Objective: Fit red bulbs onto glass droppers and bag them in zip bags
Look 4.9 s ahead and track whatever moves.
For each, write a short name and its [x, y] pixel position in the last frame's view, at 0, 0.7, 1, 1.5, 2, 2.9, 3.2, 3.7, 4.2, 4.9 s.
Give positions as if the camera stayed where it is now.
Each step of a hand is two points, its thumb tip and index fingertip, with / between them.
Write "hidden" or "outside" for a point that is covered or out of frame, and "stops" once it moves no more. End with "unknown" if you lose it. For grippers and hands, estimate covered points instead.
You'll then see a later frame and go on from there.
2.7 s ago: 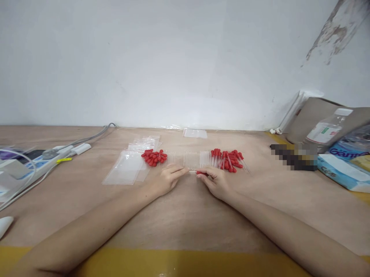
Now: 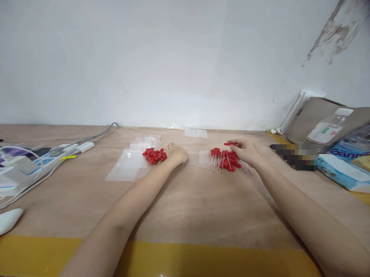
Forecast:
red rubber bulb: [230, 144] [202, 173] [202, 174] [200, 177] [200, 179] [250, 144] [240, 148] hidden hidden hidden
glass dropper tube: [186, 162] [190, 172] [190, 172] [191, 176] [192, 178] [248, 158] [244, 161] hidden hidden hidden
left hand: [186, 151]/[181, 153] [187, 174]/[191, 172] [187, 174]/[190, 172] [188, 177]/[193, 175] [189, 178]/[195, 178] [186, 171]/[190, 166] [185, 170]/[187, 167] [187, 153]/[181, 153] [185, 151]/[179, 153] [180, 168]/[183, 166]
right hand: [230, 145]/[227, 142] [202, 176]/[196, 172] [202, 176]/[196, 173] [200, 178]/[195, 178] [198, 182]/[195, 180] [244, 137]/[246, 139] [235, 148]/[237, 149] [233, 158]/[233, 160] [229, 160]/[234, 165] [228, 155]/[227, 150]

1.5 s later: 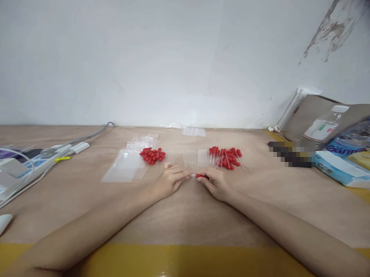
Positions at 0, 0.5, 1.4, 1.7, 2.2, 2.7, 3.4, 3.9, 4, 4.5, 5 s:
red rubber bulb: [199, 176] [199, 178] [248, 142] [238, 146] hidden hidden hidden hidden hidden hidden hidden
glass dropper tube: [190, 175] [191, 177] [247, 156] [243, 159] hidden hidden hidden hidden hidden hidden hidden
red rubber bulb: hidden hidden hidden hidden [232, 152] [230, 154] [229, 149] [200, 173] [199, 173] [200, 176] [200, 177]
glass dropper tube: hidden hidden hidden hidden hidden [183, 158] [182, 165] [188, 172] [189, 173] [190, 176] [191, 178]
left hand: [187, 176]/[192, 175] [188, 178]/[193, 178] [185, 171]/[189, 166] [184, 169]/[186, 166] [186, 152]/[179, 152] [183, 150]/[177, 153] [179, 167]/[182, 165] [184, 174]/[186, 173] [184, 175]/[187, 174] [185, 177]/[190, 177] [186, 178]/[191, 177]
right hand: [200, 178]/[194, 177] [197, 181]/[194, 180] [242, 135]/[244, 137] [233, 146]/[235, 147] [231, 156]/[232, 158] [228, 158]/[233, 164] [227, 154]/[226, 149] [201, 175]/[196, 173] [201, 175]/[196, 173] [198, 179]/[196, 177] [197, 180]/[195, 179]

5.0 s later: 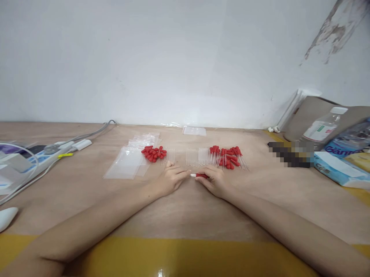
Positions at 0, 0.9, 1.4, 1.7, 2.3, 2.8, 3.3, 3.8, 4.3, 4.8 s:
red rubber bulb: [201, 175] [233, 138] [239, 149] [237, 148] hidden hidden hidden hidden hidden hidden
glass dropper tube: [191, 175] [222, 151] [242, 161] [242, 160] hidden hidden hidden hidden hidden hidden
glass dropper with red bulb: hidden hidden hidden hidden [278, 166] [323, 204] [327, 217] stops
red rubber bulb: hidden hidden hidden hidden hidden [238, 149] [235, 146] [205, 167] [204, 170] [202, 173]
glass dropper tube: hidden hidden hidden hidden hidden [178, 154] [190, 152] [193, 166] [194, 170] [194, 173]
left hand: [186, 176]/[192, 175] [181, 165]/[184, 156] [183, 167]/[186, 167] [184, 166]/[185, 166] [177, 154]/[172, 154] [178, 151]/[173, 153] [186, 154]/[186, 153] [187, 168]/[189, 167] [188, 170]/[191, 171] [186, 172]/[192, 174]
right hand: [197, 178]/[196, 177] [229, 134]/[229, 135] [236, 145]/[239, 151] [235, 145]/[237, 149] [230, 155]/[233, 158] [234, 148]/[236, 149] [232, 146]/[232, 141] [204, 169]/[200, 167] [203, 172]/[200, 170] [200, 176]/[198, 175]

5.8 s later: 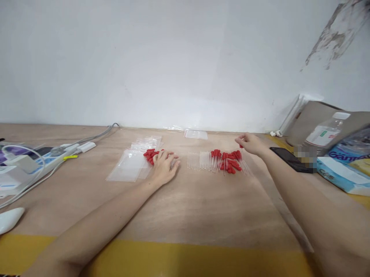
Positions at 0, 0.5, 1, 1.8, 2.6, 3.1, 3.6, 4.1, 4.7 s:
glass dropper with red bulb: [326, 224] [326, 224] [266, 179] [235, 160] hidden hidden hidden hidden hidden
red rubber bulb: hidden hidden hidden hidden [234, 157] [201, 164] [199, 169] [198, 174] [203, 146]
glass dropper tube: hidden hidden hidden hidden [175, 157] [186, 164] [189, 169] [190, 174] [196, 159]
left hand: [179, 161]/[179, 157] [180, 163]/[179, 160] [178, 159]/[176, 156] [177, 157]/[172, 158] [176, 150]/[173, 153] [181, 167]/[184, 164] [178, 170]/[188, 169] [181, 174]/[189, 173] [180, 157]/[176, 159]
right hand: [236, 139]/[237, 140] [276, 186]/[274, 177] [253, 167]/[256, 168] [233, 164]/[232, 165] [238, 161]/[233, 161] [200, 166]/[197, 164] [197, 171]/[195, 170] [195, 176]/[193, 176] [197, 148]/[199, 147]

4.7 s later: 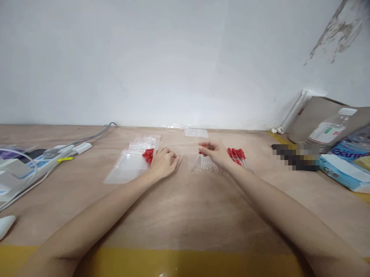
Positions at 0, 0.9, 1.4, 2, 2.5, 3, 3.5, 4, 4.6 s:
red rubber bulb: [203, 146] [187, 154] stops
glass dropper tube: [197, 159] [187, 163] stops
red rubber bulb: hidden hidden hidden [237, 152] [235, 145] [200, 167] [201, 173] [202, 175] [202, 177]
glass dropper tube: [179, 162] [183, 163] [185, 167] [185, 167] [186, 167] [186, 167] [189, 172] [191, 174] [191, 177]
left hand: [180, 157]/[177, 160] [177, 167]/[180, 166] [179, 169]/[180, 169] [179, 170]/[180, 169] [179, 170]/[181, 169] [178, 170]/[181, 169] [182, 172]/[184, 172] [181, 175]/[189, 175] [182, 177]/[190, 177]
right hand: [198, 148]/[200, 146] [227, 154]/[230, 157] [236, 166]/[236, 166] [235, 154]/[235, 155] [236, 140]/[238, 142] [200, 178]/[201, 173] [200, 177]/[196, 174] [201, 176]/[198, 177] [199, 179]/[197, 180]

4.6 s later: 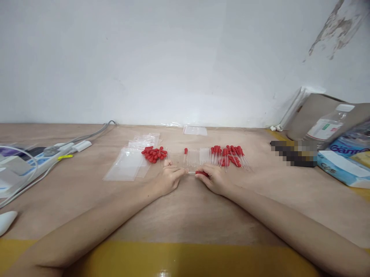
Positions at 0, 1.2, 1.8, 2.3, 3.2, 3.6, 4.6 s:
red rubber bulb: [200, 173] [199, 176] [181, 151] stops
glass dropper tube: [190, 173] [191, 176] [175, 156] [183, 160] stops
red rubber bulb: hidden hidden [234, 190] [230, 175] [202, 167] [199, 170] [200, 176]
glass dropper tube: hidden hidden hidden hidden [183, 160] [188, 167] [192, 175]
left hand: [181, 173]/[189, 173] [188, 176]/[192, 177] [174, 157]/[175, 160] [178, 151]/[177, 154] [184, 158]/[183, 160] [184, 169]/[188, 167] [183, 175]/[192, 174]
right hand: [197, 175]/[196, 176] [195, 178]/[197, 179] [235, 195]/[235, 182] [231, 178]/[224, 175] [202, 170]/[197, 166] [199, 172]/[194, 169] [196, 177]/[196, 177]

